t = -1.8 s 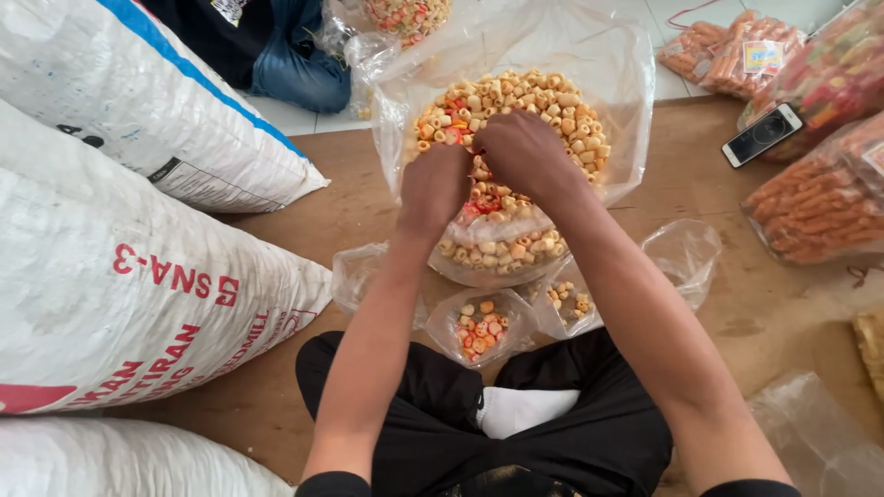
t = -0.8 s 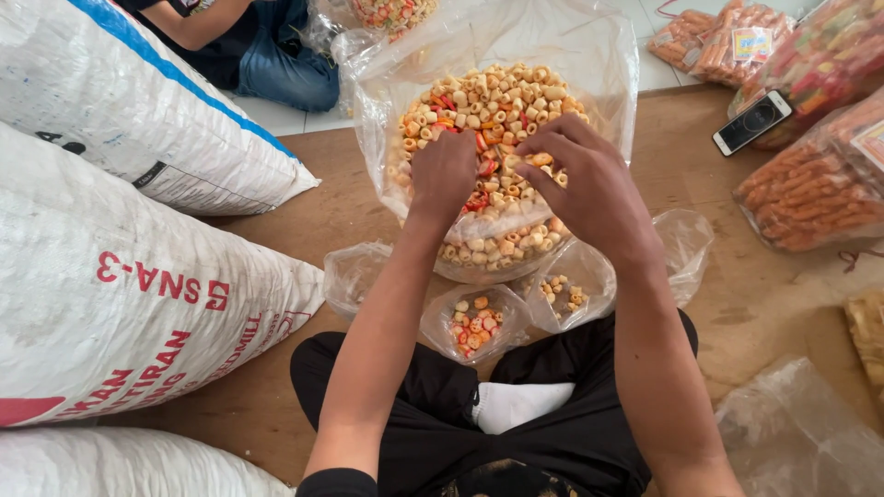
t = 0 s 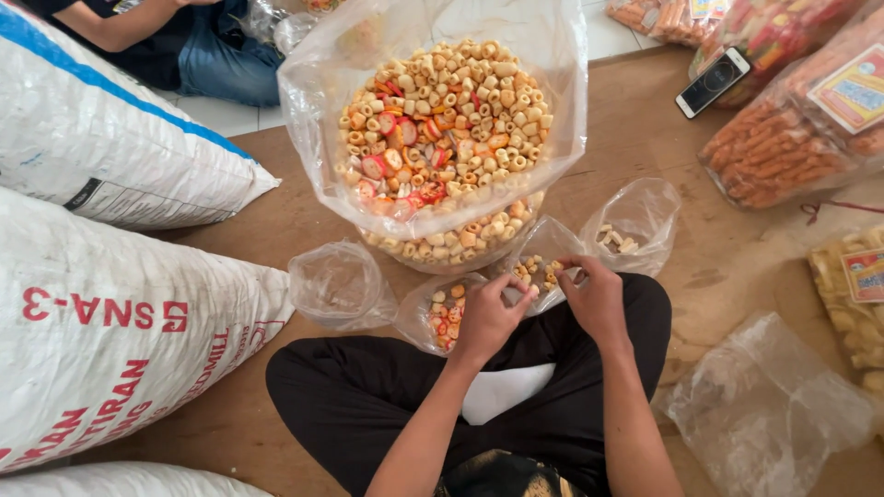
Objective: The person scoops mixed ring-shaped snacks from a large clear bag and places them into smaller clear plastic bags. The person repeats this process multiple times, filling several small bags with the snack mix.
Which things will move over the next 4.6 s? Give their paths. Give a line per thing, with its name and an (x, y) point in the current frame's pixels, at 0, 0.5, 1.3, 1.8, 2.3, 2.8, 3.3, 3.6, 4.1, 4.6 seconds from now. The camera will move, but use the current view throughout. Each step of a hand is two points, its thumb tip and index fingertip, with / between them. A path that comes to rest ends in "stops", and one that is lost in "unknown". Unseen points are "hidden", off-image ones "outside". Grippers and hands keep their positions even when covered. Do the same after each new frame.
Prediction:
beige ring snack: hidden hidden hidden hidden hidden (516, 183) (564, 266) (553, 266) hidden hidden
beige ring snack: hidden hidden hidden hidden hidden hidden (530, 242) (522, 276) hidden hidden
left hand: (538, 295)/(527, 294) (539, 271)/(531, 272) (496, 254)/(495, 246) (414, 117)/(417, 110) (415, 109)/(419, 113) (407, 95)/(414, 113) (528, 256)/(529, 243) (529, 277)/(525, 272) (537, 275)/(530, 272) (534, 276)/(535, 267)
right hand: (558, 274)/(562, 260) (553, 274)/(554, 260) (541, 217)/(549, 205) (462, 151)/(465, 150) (458, 146)/(464, 140) (510, 192)/(518, 179) (563, 275)/(565, 259) (556, 273)/(553, 257) (545, 272)/(549, 260) (563, 217)/(566, 206)

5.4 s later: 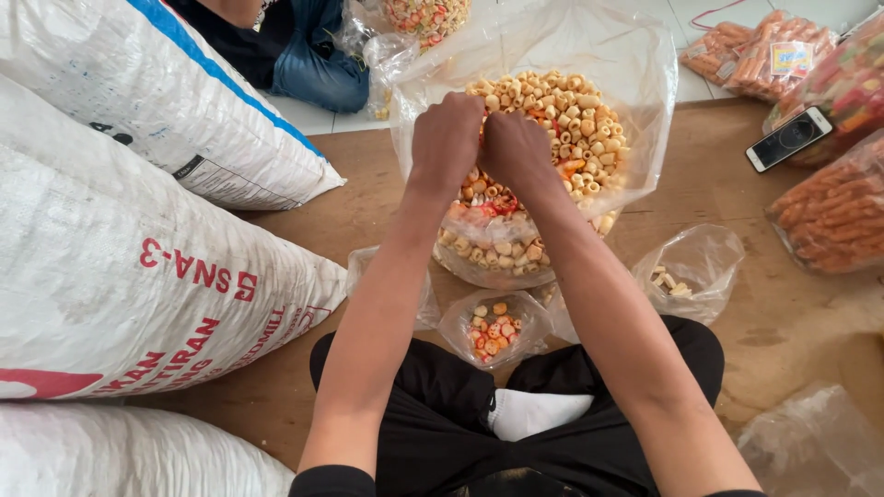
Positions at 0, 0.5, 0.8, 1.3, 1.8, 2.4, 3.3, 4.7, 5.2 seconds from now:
orange oval cracker: hidden (511, 146) (514, 149) (519, 146) (493, 313) hidden hidden hidden hidden
orange oval cracker: hidden hidden hidden hidden hidden hidden hidden (504, 280) (484, 329)
left hand: (456, 132)/(468, 137) (469, 140)/(473, 143) (467, 137)/(473, 142) (481, 127)/(487, 125) (457, 305)/(459, 294) (472, 323)/(475, 326) (473, 269)/(485, 258) (499, 295)/(498, 268) (461, 338)/(464, 325)
right hand: (501, 146)/(502, 154) (517, 158)/(526, 157) (521, 156)/(530, 153) (525, 154)/(536, 153) (504, 326)/(503, 316) (503, 328)/(507, 330) (508, 188)/(512, 179) (510, 290)/(516, 270) (492, 335)/(490, 329)

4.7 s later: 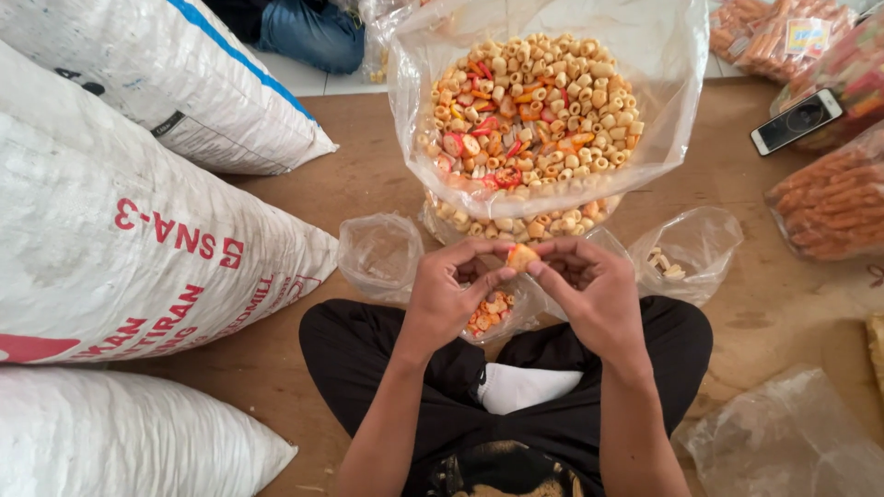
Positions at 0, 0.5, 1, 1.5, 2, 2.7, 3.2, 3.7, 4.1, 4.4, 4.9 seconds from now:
orange oval cracker: (521, 257) (488, 306) hidden hidden hidden hidden hidden hidden hidden hidden hidden
orange oval cracker: hidden hidden hidden hidden hidden hidden (538, 117) (524, 291) hidden hidden hidden
left hand: (515, 272)/(515, 244) (465, 314)/(468, 300) (458, 318)/(458, 308) (510, 274)/(515, 259) (476, 102)/(488, 118) (480, 89)/(488, 109) (456, 93)/(471, 104) (478, 196)/(483, 186) (461, 314)/(465, 308) (475, 317)/(479, 313) (488, 296)/(493, 285)
right hand: (527, 267)/(533, 247) (497, 312)/(494, 305) (503, 310)/(503, 308) (526, 287)/(525, 267) (516, 110)/(515, 119) (544, 113)/(541, 130) (550, 121)/(554, 128) (536, 302)/(534, 294) (509, 306)/(509, 305) (529, 330)/(524, 320) (546, 282)/(545, 263)

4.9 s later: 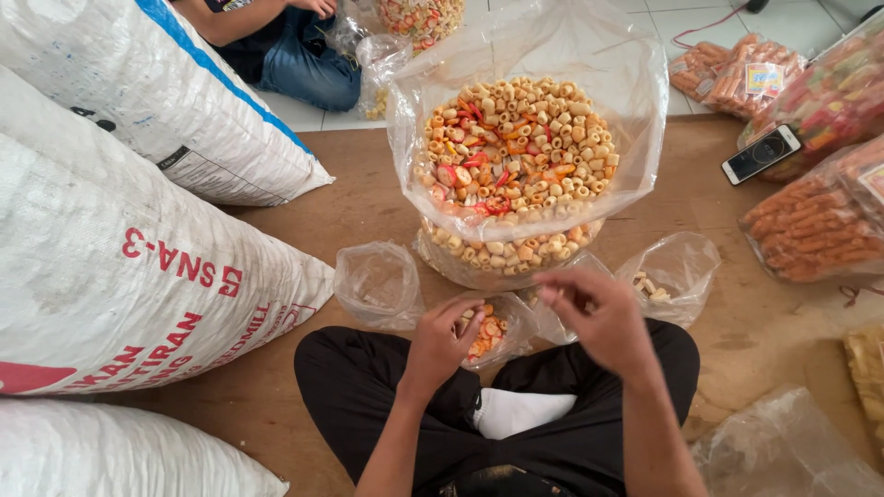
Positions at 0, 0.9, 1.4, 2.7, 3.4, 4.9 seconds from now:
left hand: (482, 314)/(486, 303) (515, 150)/(510, 145) (514, 130)/(513, 140) (576, 306)/(568, 307) (510, 166)/(503, 157) (575, 309)/(574, 303)
right hand: (536, 297)/(535, 279) (531, 133)/(535, 127) (542, 130)/(543, 129) (592, 290)/(593, 286) (536, 148)/(535, 149) (587, 291)/(591, 282)

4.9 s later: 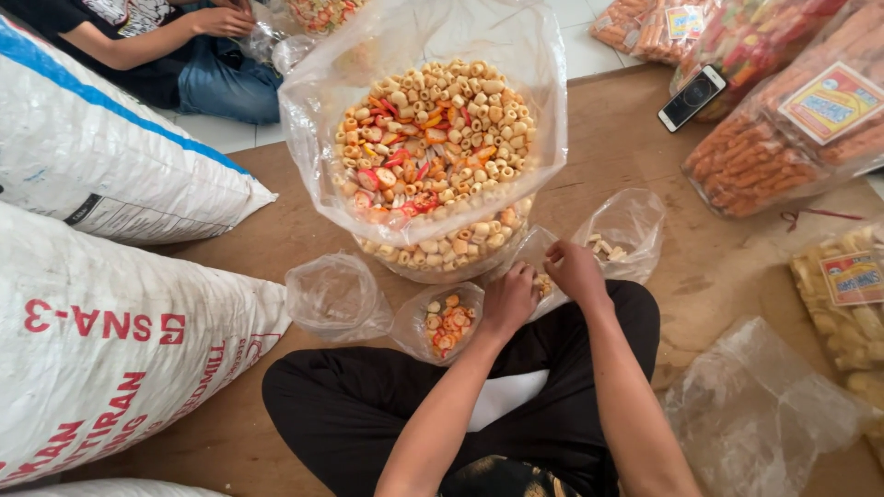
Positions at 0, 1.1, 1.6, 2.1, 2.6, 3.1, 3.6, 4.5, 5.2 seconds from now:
beige ring snack: hidden hidden hidden (442, 176) (480, 276) hidden hidden hidden hidden
left hand: (536, 287)/(535, 280) (440, 125)/(437, 135) (423, 136)/(424, 139) (444, 185)/(444, 172) (482, 285)/(479, 264) (526, 296)/(527, 287) (520, 305)/(522, 289) (408, 159)/(415, 142) (422, 126)/(427, 125)
right hand: (547, 265)/(549, 256) (455, 101)/(457, 105) (471, 113)/(463, 122) (465, 122)/(464, 125) (473, 217)/(479, 200) (537, 282)/(539, 273) (549, 251)/(550, 239) (439, 129)/(446, 127) (470, 103)/(484, 110)

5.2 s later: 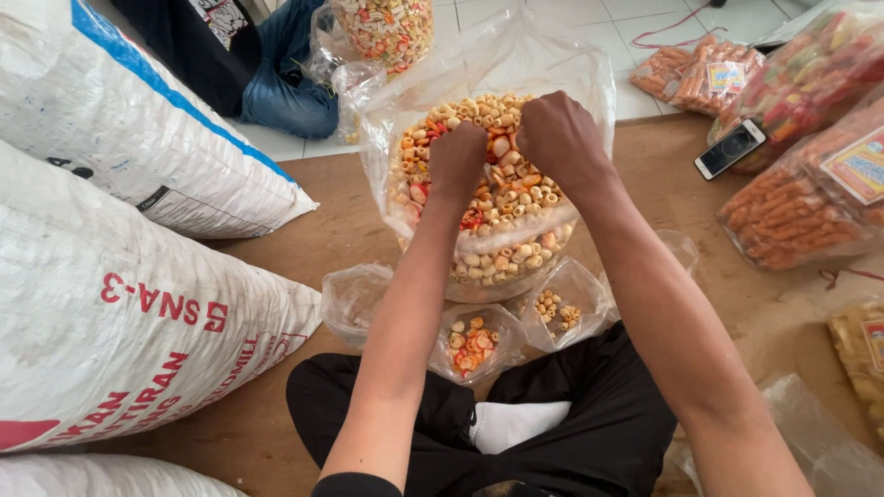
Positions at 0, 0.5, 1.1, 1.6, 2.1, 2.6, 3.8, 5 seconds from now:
left hand: (472, 151)/(477, 151) (478, 212)/(474, 205) (468, 338)/(466, 337) (488, 320)/(490, 307) (440, 180)/(450, 177) (432, 184)/(442, 186) (479, 335)/(481, 323) (442, 167)/(446, 168)
right hand: (524, 134)/(536, 141) (518, 264)/(513, 253) (503, 333)/(501, 325) (519, 293)/(512, 277) (517, 143)/(514, 140) (498, 143)/(497, 134) (500, 341)/(493, 331) (466, 154)/(473, 159)

